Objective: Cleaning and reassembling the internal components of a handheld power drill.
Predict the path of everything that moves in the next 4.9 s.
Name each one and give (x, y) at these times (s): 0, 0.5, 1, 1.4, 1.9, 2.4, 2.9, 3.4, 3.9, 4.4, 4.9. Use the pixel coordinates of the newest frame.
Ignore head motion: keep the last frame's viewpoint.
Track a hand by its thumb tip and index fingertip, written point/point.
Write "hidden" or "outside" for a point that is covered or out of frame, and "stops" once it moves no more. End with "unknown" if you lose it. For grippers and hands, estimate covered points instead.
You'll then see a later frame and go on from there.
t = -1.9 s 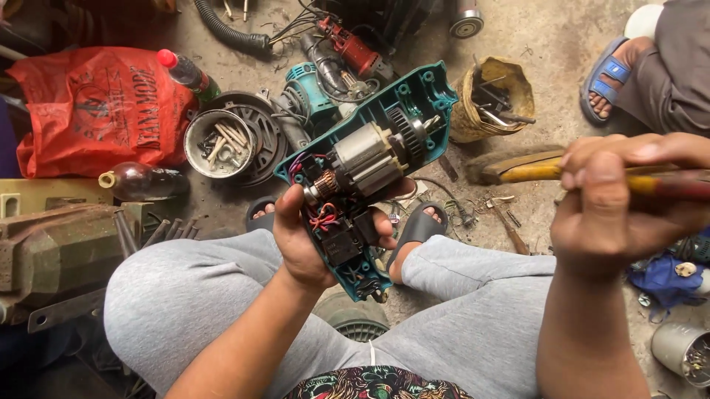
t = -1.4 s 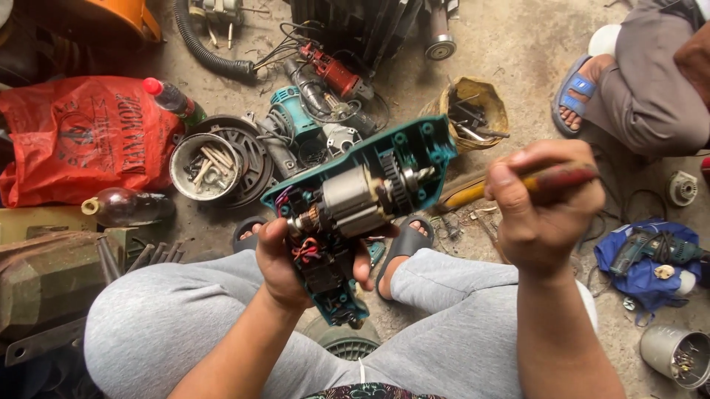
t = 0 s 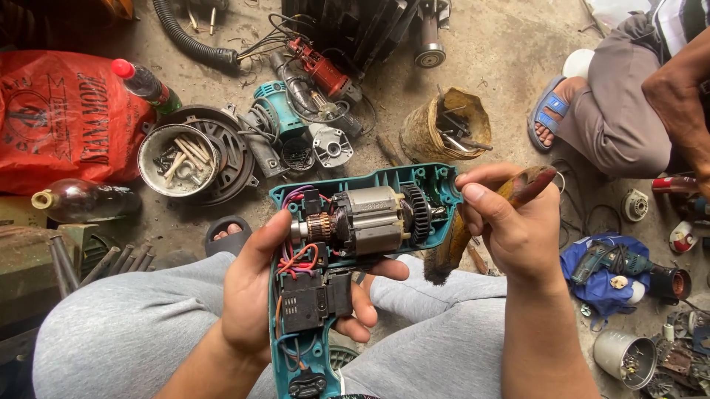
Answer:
opened teal drill with exposed motor: (338, 242) (344, 247) (345, 248) (344, 251) (353, 255) (355, 257) (350, 254) (358, 263) (355, 258) (346, 250) (337, 251)
yellow paintbrush with red tip: (488, 213) (531, 186) (506, 190) (485, 205) (522, 206) (497, 204) (482, 202) (539, 195) (559, 177) (541, 184) (476, 199)
left hand: (277, 209)/(380, 218) (298, 211)/(385, 225) (305, 218)/(384, 222) (308, 221)/(383, 223) (318, 225)/(388, 230) (323, 233)/(388, 231) (320, 232)/(384, 230) (325, 237)/(395, 241) (324, 241)/(387, 232) (315, 230)/(376, 230) (313, 230)/(352, 231)
right hand: (474, 193)/(466, 185) (623, 220)/(615, 212) (580, 240)/(579, 230) (525, 266)/(515, 279) (582, 263)/(571, 279) (537, 261)/(540, 257) (524, 257)/(517, 275) (639, 243)/(619, 243) (585, 204)/(640, 195) (554, 195)/(587, 159) (448, 212)/(504, 185)

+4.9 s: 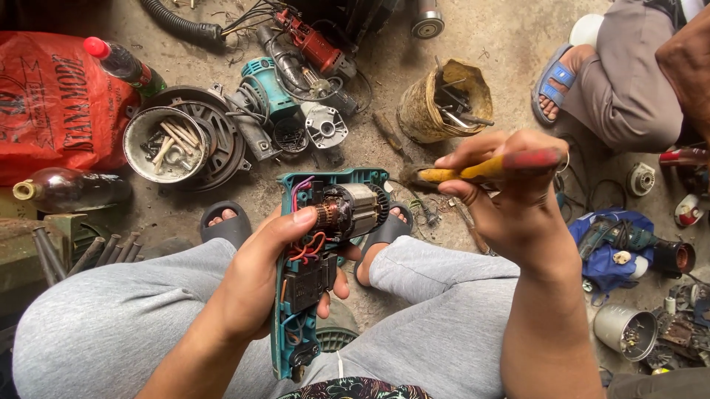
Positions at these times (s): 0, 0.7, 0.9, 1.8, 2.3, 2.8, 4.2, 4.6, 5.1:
opened teal drill with exposed motor: (327, 233) (333, 229) (336, 228) (341, 227) (346, 232) (342, 231) (347, 234) stops
yellow paintbrush with red tip: (472, 173) (429, 204) (438, 210) (457, 181) (440, 175) (454, 170) (434, 171) (442, 190) (478, 167)
left hand: (300, 212)/(343, 212) (304, 209)/(351, 215) (305, 209)/(353, 212) (314, 213)/(358, 208) (321, 225)/(358, 217) (317, 221)/(356, 214) (332, 238)/(354, 221) (326, 237)/(357, 229) (324, 236)/(355, 226)
right hand: (442, 188)/(500, 156) (420, 195)/(440, 179) (430, 193)/(442, 183) (446, 176)/(472, 163) (425, 184)/(455, 159) (441, 182)/(470, 154) (428, 173)/(455, 151) (436, 185)/(456, 170) (460, 176)/(489, 158)

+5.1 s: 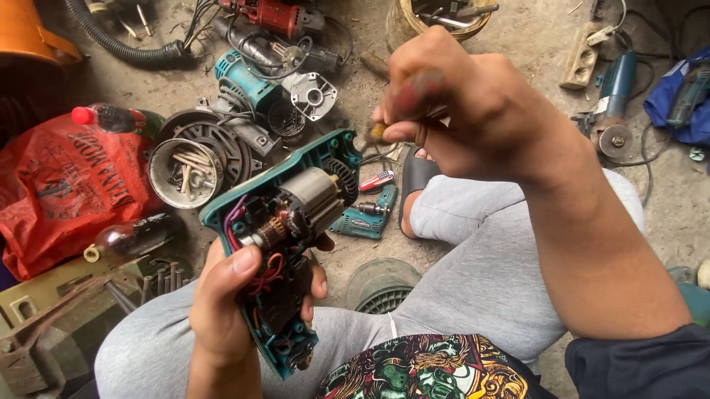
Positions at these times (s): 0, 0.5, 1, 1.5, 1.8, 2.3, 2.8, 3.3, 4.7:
opened teal drill with exposed motor: (284, 239) (277, 239) (274, 237) (287, 237) (282, 238) (279, 235) (285, 236) (291, 238) (261, 243)
yellow paintbrush with red tip: (405, 106) (442, 68) (386, 163) (385, 180) (371, 149) (365, 185) (373, 133) (363, 132) (445, 62)
left hand: (246, 252)/(300, 223) (234, 246)/(300, 218) (224, 239)/(293, 211) (241, 239)/(304, 218) (239, 241)/(301, 214) (241, 244)/(298, 211) (247, 244)/(297, 218) (255, 253)/(304, 218) (209, 268)/(276, 208)
right hand: (398, 124)/(402, 94) (403, 116)/(417, 23) (403, 159)/(379, 137) (380, 161)/(368, 155) (383, 151)/(357, 150) (357, 140)/(354, 145) (381, 119)/(371, 130) (399, 138)/(346, 133) (398, 96)/(418, 35)

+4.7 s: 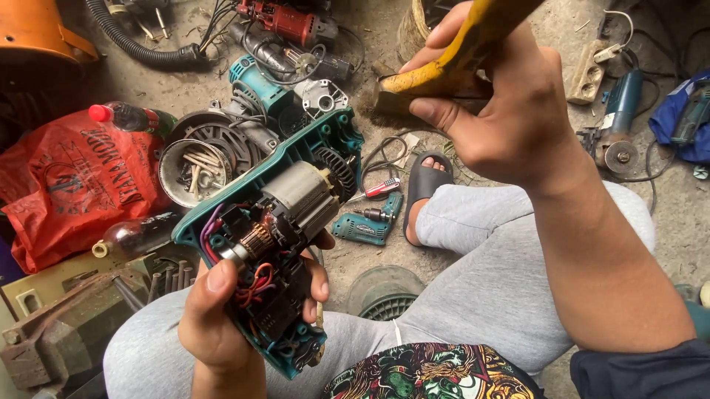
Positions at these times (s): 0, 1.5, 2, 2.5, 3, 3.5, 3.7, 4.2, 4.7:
opened teal drill with exposed motor: (274, 242) (313, 242) (306, 243) stops
yellow paintbrush with red tip: (460, 69) (399, 99) (401, 95) (391, 157) (401, 173) (436, 139) (438, 128) (406, 151) (402, 175)
left hand: (223, 265)/(289, 207) (284, 259)/(323, 218) (273, 257)/(321, 219) (271, 248)/(319, 215) (267, 248)/(318, 213) (272, 252)/(315, 216) (270, 253)/(316, 218) (263, 255)/(316, 225) (266, 248)/(317, 220)
right hand: (412, 101)/(435, 42) (393, 138)/(387, 77) (383, 134)/(386, 88) (381, 139)/(377, 137) (387, 158)/(376, 148) (424, 147)/(402, 126) (439, 127)/(414, 123) (412, 142)/(391, 135) (395, 159)/(390, 153)

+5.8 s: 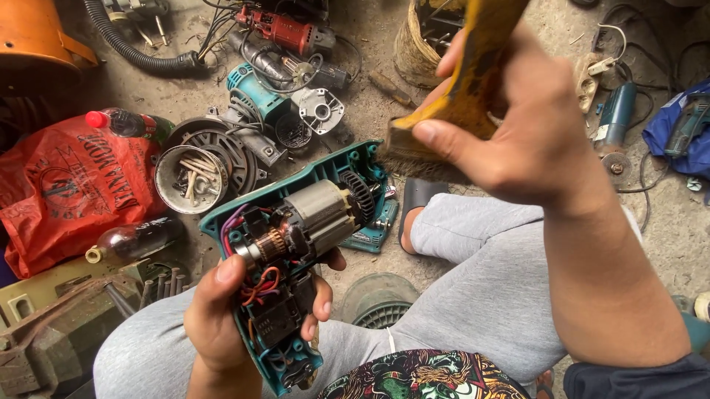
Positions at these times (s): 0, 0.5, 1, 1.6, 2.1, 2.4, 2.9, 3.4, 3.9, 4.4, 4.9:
opened teal drill with exposed motor: (286, 249) (299, 252) (305, 250) (294, 243) (292, 245) (294, 246) (292, 254) (297, 255) (293, 251) stops
yellow paintbrush with red tip: (466, 94) (413, 137) (384, 152) (422, 112) (401, 138) (411, 170) (487, 109) (428, 117) (457, 106) (418, 179) (419, 150)
left hand: (237, 263)/(311, 224) (260, 259)/(316, 227) (273, 260)/(319, 221) (256, 250)/(313, 215) (258, 255)/(307, 220) (258, 253)/(309, 221) (251, 270)/(309, 229) (257, 273)/(314, 232) (251, 266)/(310, 220) (252, 261)/(310, 222) (260, 255)/(312, 219)
right hand: (427, 132)/(444, 68) (400, 162)/(400, 135) (392, 169)/(386, 138) (390, 130)/(410, 91) (376, 153)/(386, 134) (395, 158)/(391, 159) (415, 132)/(456, 104) (416, 127)/(430, 107) (417, 144)/(437, 100) (381, 148)/(387, 160) (438, 133)/(416, 145)

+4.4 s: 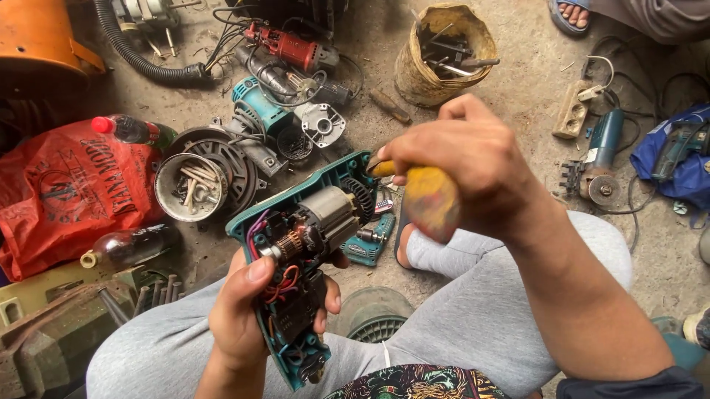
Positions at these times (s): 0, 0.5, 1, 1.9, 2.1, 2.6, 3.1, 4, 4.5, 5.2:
opened teal drill with exposed motor: (302, 250) (303, 252) (306, 254) (292, 254) (283, 255) (281, 252) (281, 252) (309, 252) (304, 260) (299, 257)
yellow paintbrush with red tip: (419, 188) (420, 162) (414, 168) (428, 149) (472, 121) (463, 119) (454, 163) (412, 142) (384, 178) (440, 124)
left hand: (261, 264)/(316, 228) (268, 258)/(318, 225) (270, 266)/(320, 230) (251, 261)/(312, 225) (243, 262)/(304, 225) (222, 263)/(299, 222) (235, 261)/(304, 225) (284, 277)/(312, 235) (276, 269)/(308, 238) (256, 267)/(311, 229)
right hand: (385, 159)/(391, 170) (438, 146)/(418, 157) (413, 159)/(406, 167) (406, 136)/(406, 136) (428, 128)/(452, 112) (424, 129)/(455, 108) (404, 158)/(421, 159) (382, 165)/(391, 136) (376, 179)/(370, 178) (419, 143)/(425, 128)

